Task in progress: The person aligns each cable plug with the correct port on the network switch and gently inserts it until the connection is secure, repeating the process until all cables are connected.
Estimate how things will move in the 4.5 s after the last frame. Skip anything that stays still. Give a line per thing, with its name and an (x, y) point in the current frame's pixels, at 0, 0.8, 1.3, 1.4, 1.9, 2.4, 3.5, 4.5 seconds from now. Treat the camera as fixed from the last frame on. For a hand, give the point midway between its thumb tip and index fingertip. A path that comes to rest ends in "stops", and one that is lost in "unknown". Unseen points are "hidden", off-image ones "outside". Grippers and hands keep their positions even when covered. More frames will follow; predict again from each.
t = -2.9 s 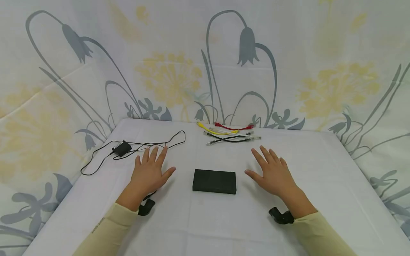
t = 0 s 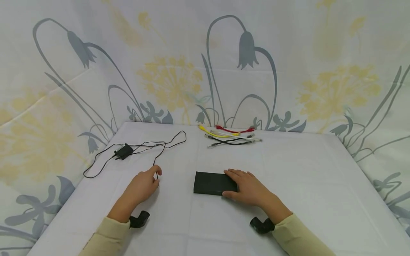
left hand: (162, 179) (174, 172) (181, 167) (182, 164) (187, 173) (190, 176) stops

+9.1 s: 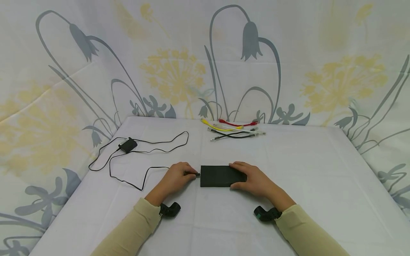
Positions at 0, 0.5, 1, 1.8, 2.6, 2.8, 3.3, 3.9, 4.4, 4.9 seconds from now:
black network switch: (223, 176) (223, 176) (223, 176) (223, 176) (221, 175) (220, 175) (214, 175) (207, 178) (200, 178) (193, 176)
left hand: (199, 175) (199, 175) (200, 175) (200, 175) (207, 172) (206, 172) (200, 168) (194, 164) (199, 167) (198, 178)

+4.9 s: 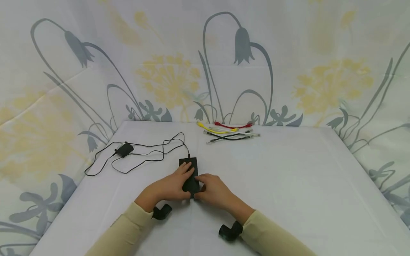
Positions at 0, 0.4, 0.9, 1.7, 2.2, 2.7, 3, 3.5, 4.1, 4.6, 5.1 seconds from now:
black network switch: (190, 178) (185, 171) (182, 162) (182, 158) (183, 158) (182, 158) (182, 158) (182, 158) (182, 158) (182, 159) hidden
left hand: (194, 180) (193, 178) (191, 168) (191, 164) unknown
right hand: (196, 186) (190, 181) (187, 171) (187, 166) (190, 165) (197, 158) (200, 155) (208, 147) (214, 140) (214, 143) (214, 139)

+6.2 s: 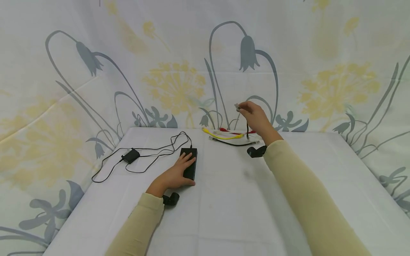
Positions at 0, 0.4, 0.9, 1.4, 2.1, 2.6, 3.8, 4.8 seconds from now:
short black ethernet cable: (247, 125) (249, 119) (250, 122) (250, 128) (249, 139) (245, 145) (238, 167) (232, 172)
right hand: (240, 109) (249, 101) (253, 102) (243, 110) (232, 130) (228, 146) (215, 165) (209, 172)

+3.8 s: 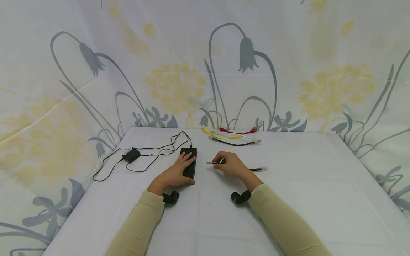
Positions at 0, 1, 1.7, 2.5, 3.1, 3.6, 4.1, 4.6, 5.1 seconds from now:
short black ethernet cable: (237, 166) (231, 171) (227, 173) (226, 173) stops
right hand: (215, 164) (209, 171) (205, 174) (204, 175) stops

